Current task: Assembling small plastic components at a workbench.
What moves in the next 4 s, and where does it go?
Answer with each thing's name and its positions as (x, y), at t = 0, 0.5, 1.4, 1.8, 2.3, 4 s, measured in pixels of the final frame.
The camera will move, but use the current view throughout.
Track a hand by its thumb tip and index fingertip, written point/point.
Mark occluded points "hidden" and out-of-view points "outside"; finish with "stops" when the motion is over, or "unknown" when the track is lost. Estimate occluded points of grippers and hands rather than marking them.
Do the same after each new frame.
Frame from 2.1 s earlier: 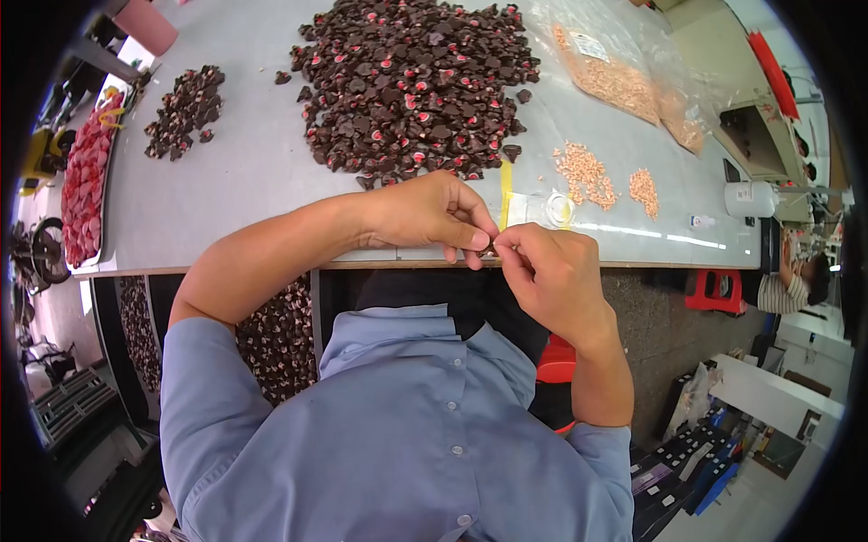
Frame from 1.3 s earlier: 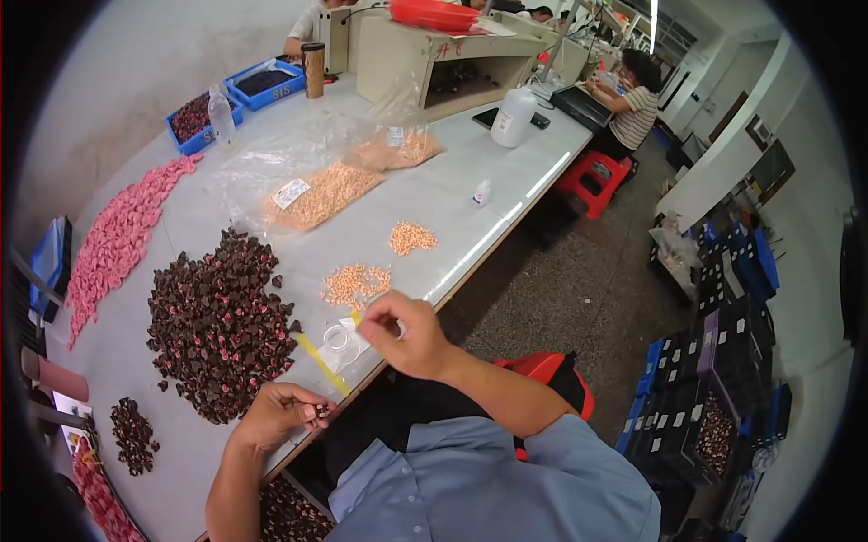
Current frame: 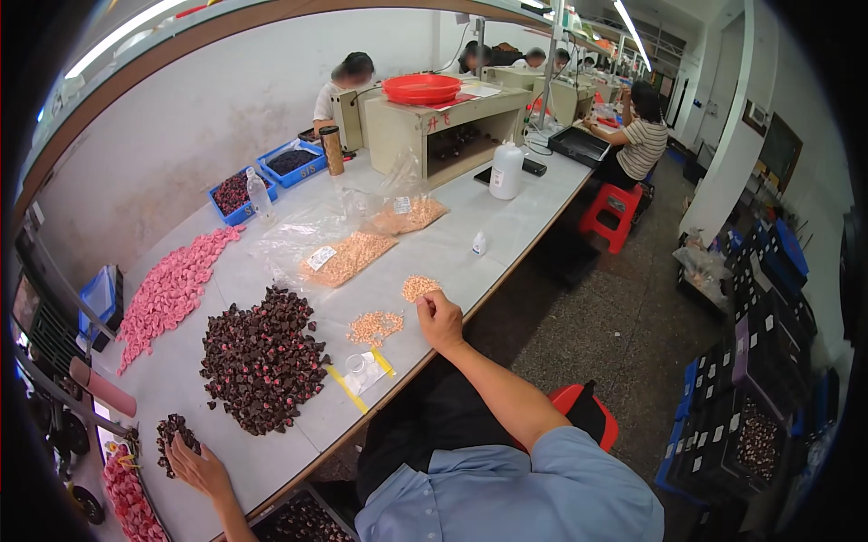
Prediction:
left hand: (196, 449)/(172, 434) (210, 452)/(186, 437) (203, 461)/(183, 449) (209, 445)/(189, 433) (173, 419)/(132, 398) unknown
right hand: (418, 298)/(425, 300) (433, 295)/(435, 300) (330, 360)/(370, 169) (586, 224)/(598, 120) (414, 185)/(420, 70) (605, 224)/(586, 305)

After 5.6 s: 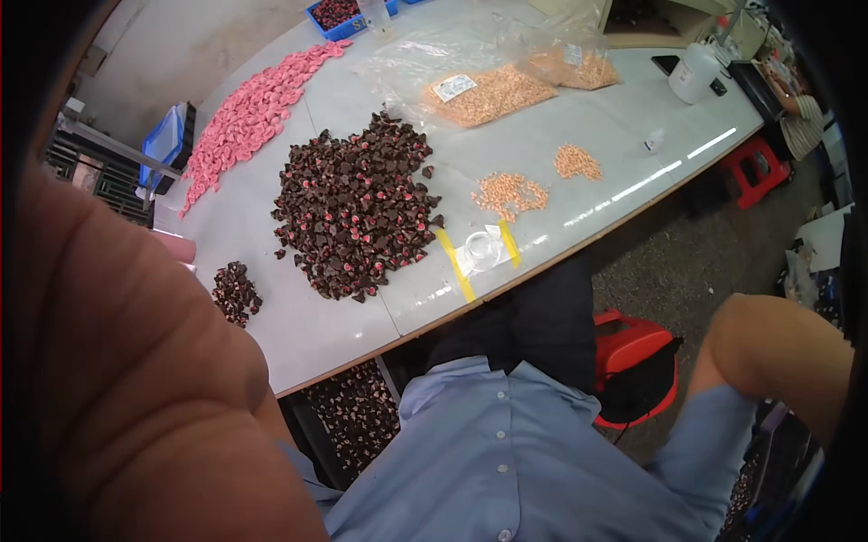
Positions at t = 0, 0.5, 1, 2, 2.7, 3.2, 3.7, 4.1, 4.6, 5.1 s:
dark brown plastic figure piece: hidden hidden hidden (371, 289) (408, 269) (411, 300) (438, 316) (437, 320) (442, 312) (450, 310)
tiny peach plastic peg: hidden hidden hidden hidden hidden (522, 292) (450, 315) (447, 317) (457, 313) (463, 310)

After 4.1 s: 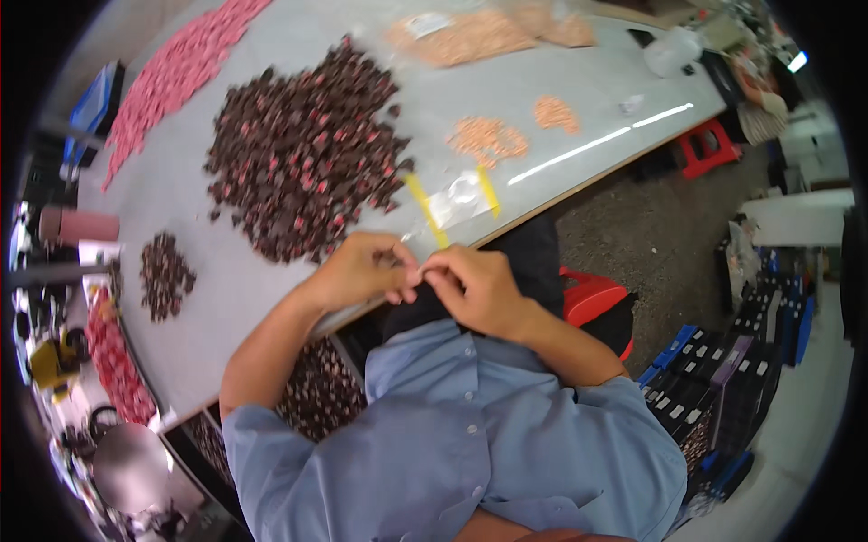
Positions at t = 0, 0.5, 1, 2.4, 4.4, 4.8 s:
dark brown plastic figure piece: (407, 275) (414, 266) (424, 264) (431, 241) (425, 250) (426, 264)
tiny peach plastic peg: (420, 271) (432, 266) (439, 262) (481, 192) (428, 252) (428, 264)
tiny peach plastic peg: hidden hidden hidden hidden (568, 124) (496, 218)
left hand: (418, 274)/(415, 275) (430, 273)/(428, 274) (435, 270)/(432, 271) (426, 247)/(437, 232) (421, 256)/(430, 243) (423, 261)/(431, 255)
right hand: (433, 272)/(436, 264) (439, 267)/(439, 263) (444, 265)/(445, 260) (493, 189)/(492, 189) (570, 125)/(575, 124) (508, 209)/(511, 205)

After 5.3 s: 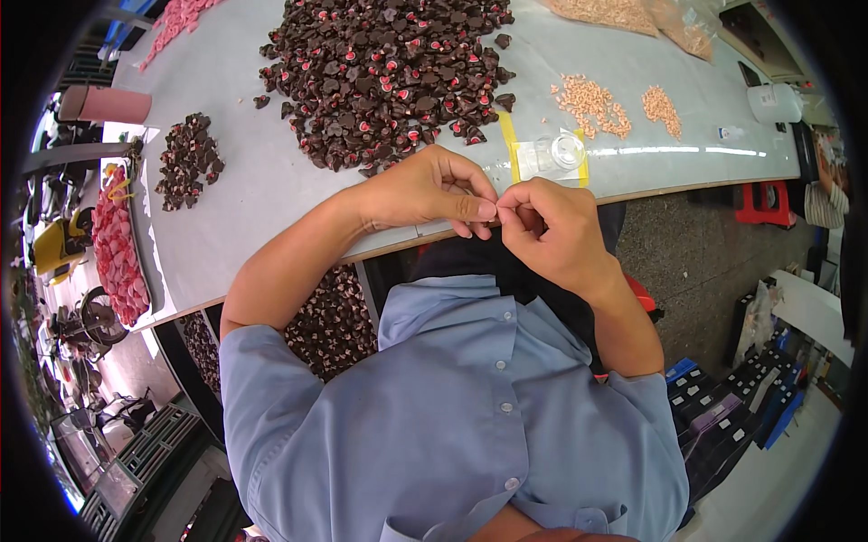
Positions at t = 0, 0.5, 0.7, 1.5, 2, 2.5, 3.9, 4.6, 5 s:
tiny peach plastic peg: (496, 206) (499, 206) (498, 206) (528, 208) (526, 215) (513, 211) (580, 162) (504, 201) (500, 199)
left hand: (495, 210)/(493, 213) (495, 209)/(492, 215) (495, 209)/(493, 214) (493, 210)/(508, 204) (493, 205)/(509, 201) (491, 207)/(505, 203) (497, 202)/(509, 201) (494, 199)/(504, 197) (490, 198)/(501, 197)
right hand: (508, 209)/(512, 206) (508, 211)/(513, 207) (507, 210)/(511, 204) (537, 207)/(542, 204) (537, 216)/(541, 212) (527, 215)/(531, 211) (590, 164)/(592, 161) (516, 200)/(520, 197) (518, 192)/(528, 188)

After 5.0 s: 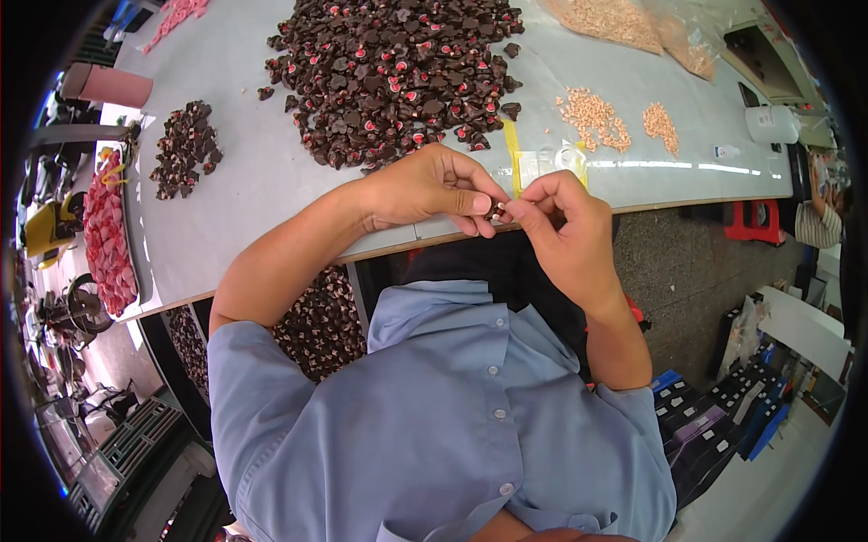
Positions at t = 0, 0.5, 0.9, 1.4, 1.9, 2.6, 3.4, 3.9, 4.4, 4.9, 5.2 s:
dark brown plastic figure piece: (496, 210) (493, 213) (497, 206) (497, 200) (515, 196) (494, 186) (495, 185) (502, 203) (499, 223) (494, 235) (495, 237)
tiny peach plastic peg: hidden hidden hidden hidden hidden hidden (628, 150) (588, 200) (502, 202) (499, 226) (498, 229)
left hand: (493, 204)/(503, 204) (491, 206)/(498, 206) (494, 202)/(501, 199) (496, 197)/(503, 193) (493, 199)/(510, 184) (488, 181)/(498, 172) (491, 181)/(500, 172) (497, 197)/(507, 191) (504, 210)/(497, 216) (493, 230)/(494, 230) (493, 236)/(493, 236)
right hand: (520, 200)/(530, 197) (512, 214)/(525, 210) (510, 217)/(514, 216) (509, 211)/(514, 210) (514, 206)/(514, 209) (649, 176)/(653, 178) (634, 157)/(638, 155) (600, 196)/(605, 192) (512, 217)/(512, 200) (513, 229)/(516, 222) (509, 234)/(513, 229)

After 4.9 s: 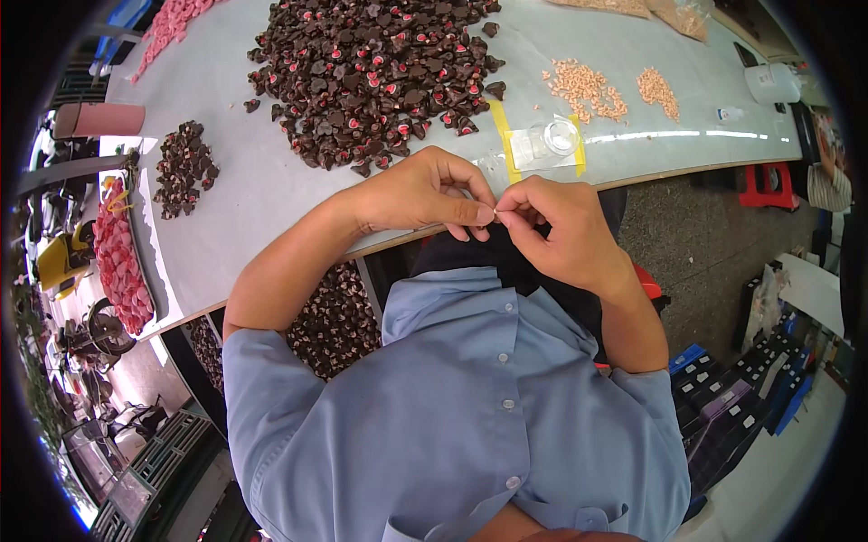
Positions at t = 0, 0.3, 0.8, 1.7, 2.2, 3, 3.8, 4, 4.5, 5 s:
dark brown plastic figure piece: (491, 220) (492, 222) (496, 211) (503, 191) (502, 182) (501, 180) (477, 183) (406, 155) hidden hidden
tiny peach plastic peg: (495, 210) (494, 214) (576, 155) (576, 139) (510, 187) (503, 182) (474, 188) (410, 156) hidden hidden
left hand: (489, 215)/(491, 215) (489, 221)/(490, 221) (497, 202)/(498, 204) (495, 194)/(504, 186) (494, 181)/(503, 176) (491, 177)/(500, 172) (470, 176)/(478, 170) (390, 152)/(400, 132) (229, 135)/(205, 116) (239, 106)/(236, 95)
right hand: (510, 211)/(512, 205) (506, 218)/(509, 212) (587, 156)/(588, 156) (591, 142)/(593, 143) (525, 188)/(526, 184) (526, 177)/(538, 177) (631, 176)/(634, 179) (679, 181)/(676, 181) (683, 159)/(679, 163) (654, 150)/(654, 147)

